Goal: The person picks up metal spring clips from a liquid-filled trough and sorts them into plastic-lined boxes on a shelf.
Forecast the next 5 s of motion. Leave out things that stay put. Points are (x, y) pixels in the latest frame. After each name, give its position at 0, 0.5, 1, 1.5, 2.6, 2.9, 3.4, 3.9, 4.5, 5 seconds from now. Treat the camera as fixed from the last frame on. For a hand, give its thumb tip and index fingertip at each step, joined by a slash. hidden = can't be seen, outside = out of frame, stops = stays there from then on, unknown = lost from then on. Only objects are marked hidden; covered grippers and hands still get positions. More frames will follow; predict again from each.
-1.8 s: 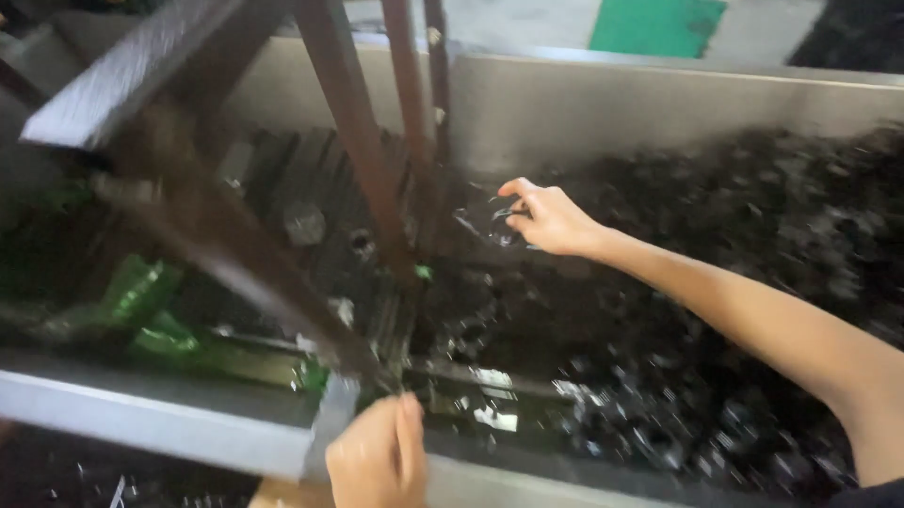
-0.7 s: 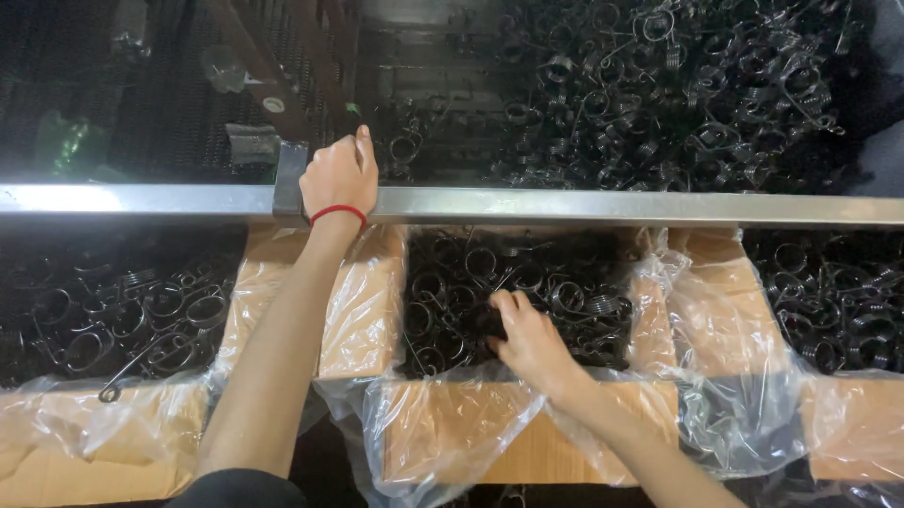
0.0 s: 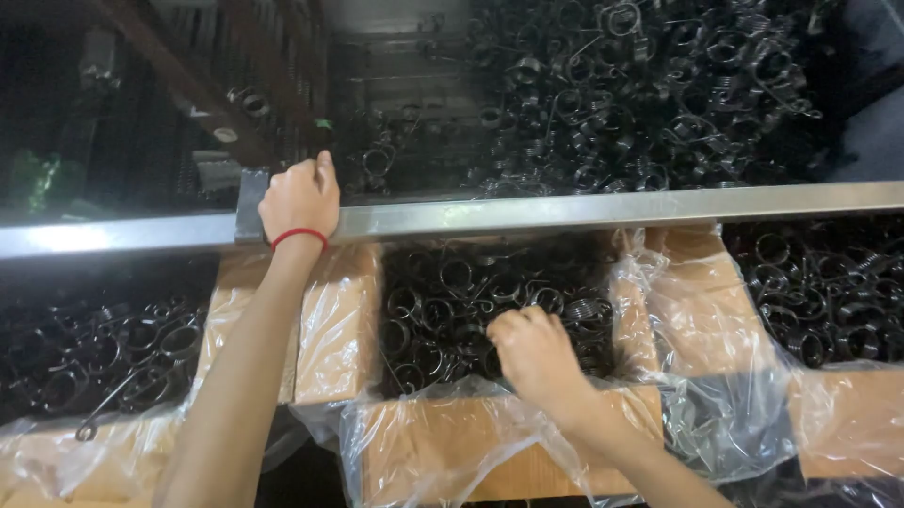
black metal coil spring clip: hidden hidden hidden hidden (530, 116) (551, 85) (575, 229) (558, 351) (553, 360) (560, 376)
left hand: (325, 157)/(322, 182) (322, 157)/(321, 191) (323, 156)/(322, 196) (323, 157)/(321, 200) (318, 165)/(320, 201) (320, 164)/(319, 199) (321, 168)/(316, 199) (327, 168)/(321, 188) stops
right hand: (499, 343)/(497, 341) (496, 354)/(501, 354) (501, 312)/(500, 304) (511, 400)/(523, 380) (530, 114)/(529, 100) (563, 84)/(565, 85) (565, 229)/(567, 233) (566, 331)/(564, 341) (573, 351)/(553, 351) (597, 369)/(605, 371)

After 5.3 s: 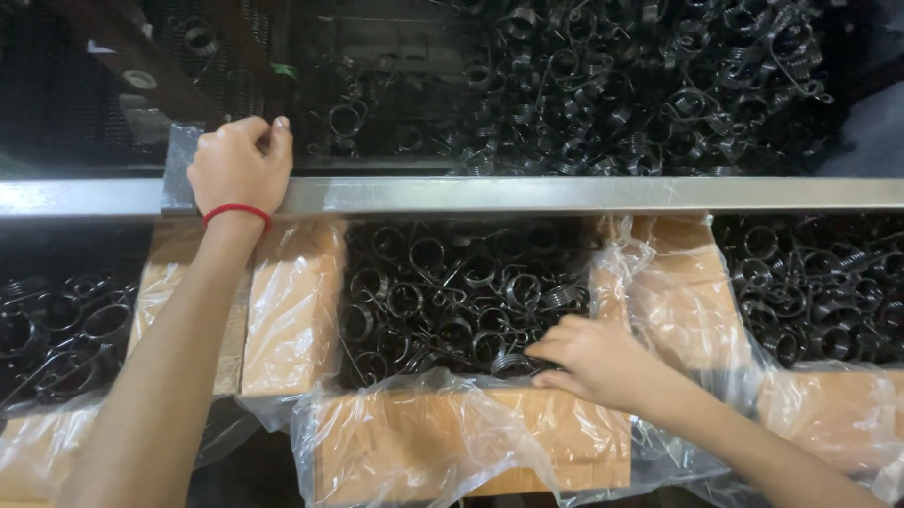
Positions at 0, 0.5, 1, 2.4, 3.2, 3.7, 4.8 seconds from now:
black metal coil spring clip: hidden hidden hidden (466, 110) (488, 127) (539, 112) (390, 258)
left hand: (279, 126)/(276, 144) (279, 127)/(275, 145) (277, 130)/(273, 147) (277, 138)/(273, 170) (272, 133)/(272, 166) (274, 129)/(271, 156) (281, 127)/(279, 146)
right hand: (534, 373)/(541, 358) (544, 332)/(548, 324) (583, 317)/(587, 324) (468, 116)/(471, 116) (483, 141)/(491, 133) (541, 150)/(556, 150) (430, 273)/(405, 272)

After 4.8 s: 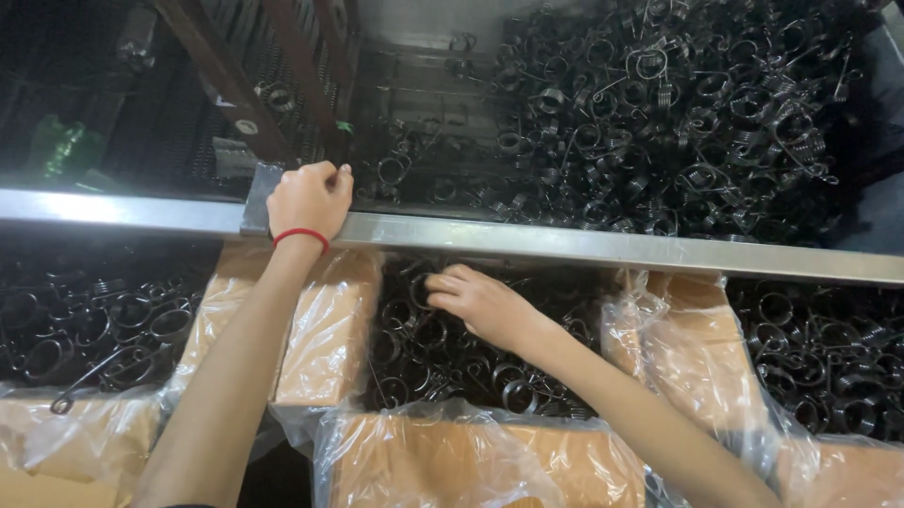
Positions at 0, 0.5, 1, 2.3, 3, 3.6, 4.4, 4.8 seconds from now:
black metal coil spring clip: hidden hidden hidden (494, 197) (490, 193) (484, 138) (468, 349) (450, 394)
left hand: (347, 172)/(342, 187) (348, 173)/(342, 190) (347, 177)/(341, 198) stops
right hand: (459, 307)/(438, 303) (395, 310)/(392, 278) (500, 191)/(494, 187) (493, 212)/(500, 210) (491, 204)/(500, 191) (478, 164)/(485, 166) (469, 371)/(481, 367) (467, 406)/(458, 400)

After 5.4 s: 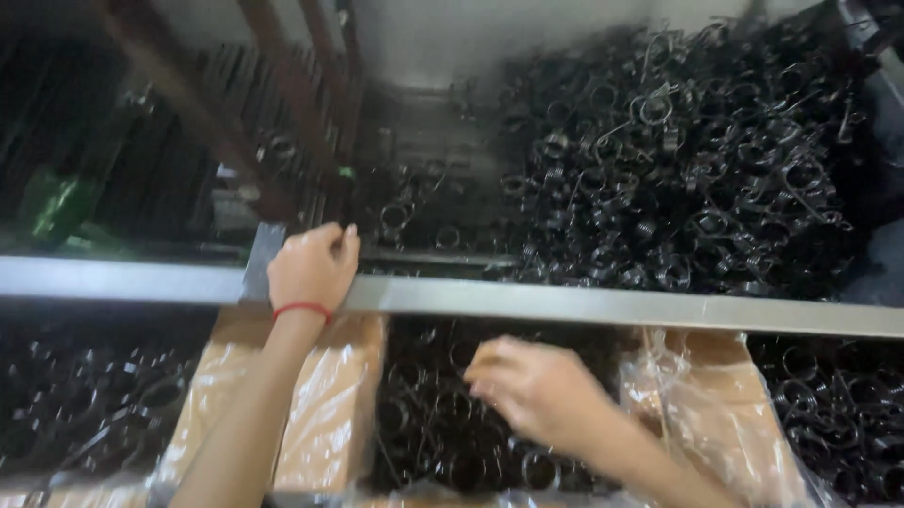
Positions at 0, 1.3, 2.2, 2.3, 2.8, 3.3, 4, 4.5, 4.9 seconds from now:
black metal coil spring clip: (514, 182) (514, 182) (520, 188) (516, 182) (511, 211) (505, 353) (520, 447) stops
left hand: (351, 231)/(339, 264) (339, 235)/(322, 271) (343, 235)/(337, 264) (343, 234)/(337, 263) (344, 232)/(337, 260) (339, 221)/(328, 247) (342, 221)/(334, 247) stops
right hand: (477, 386)/(469, 375) (463, 226)/(447, 233) (528, 210)/(525, 196) (519, 205)/(520, 191) (500, 211)/(503, 206) (531, 375)/(521, 368) (540, 486)/(519, 474) (649, 481)/(623, 462) (596, 434)/(589, 415)

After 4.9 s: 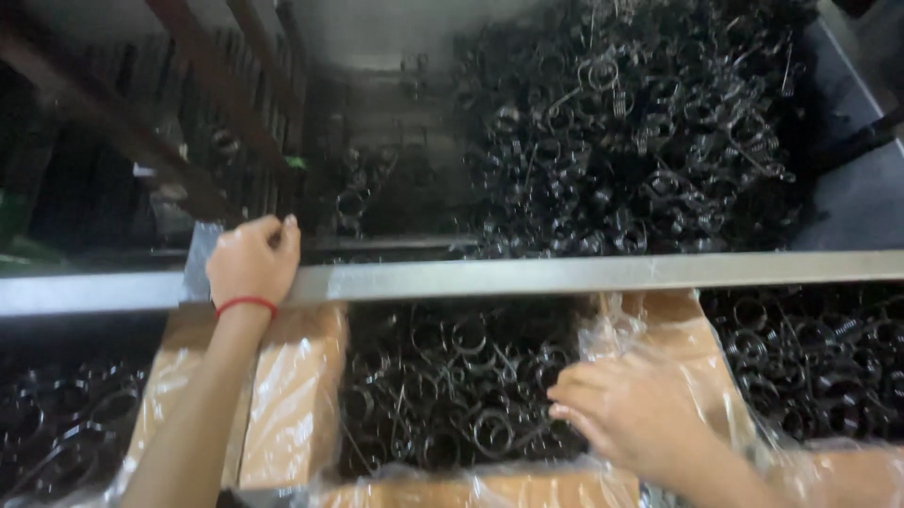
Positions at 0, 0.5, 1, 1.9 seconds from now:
left hand: (291, 225)/(285, 257) (287, 238)/(285, 264) (283, 236)/(267, 278) (281, 237)/(266, 282)
right hand: (557, 414)/(551, 396) (501, 235)/(494, 232) (491, 199)/(470, 202) (464, 236)/(479, 239)

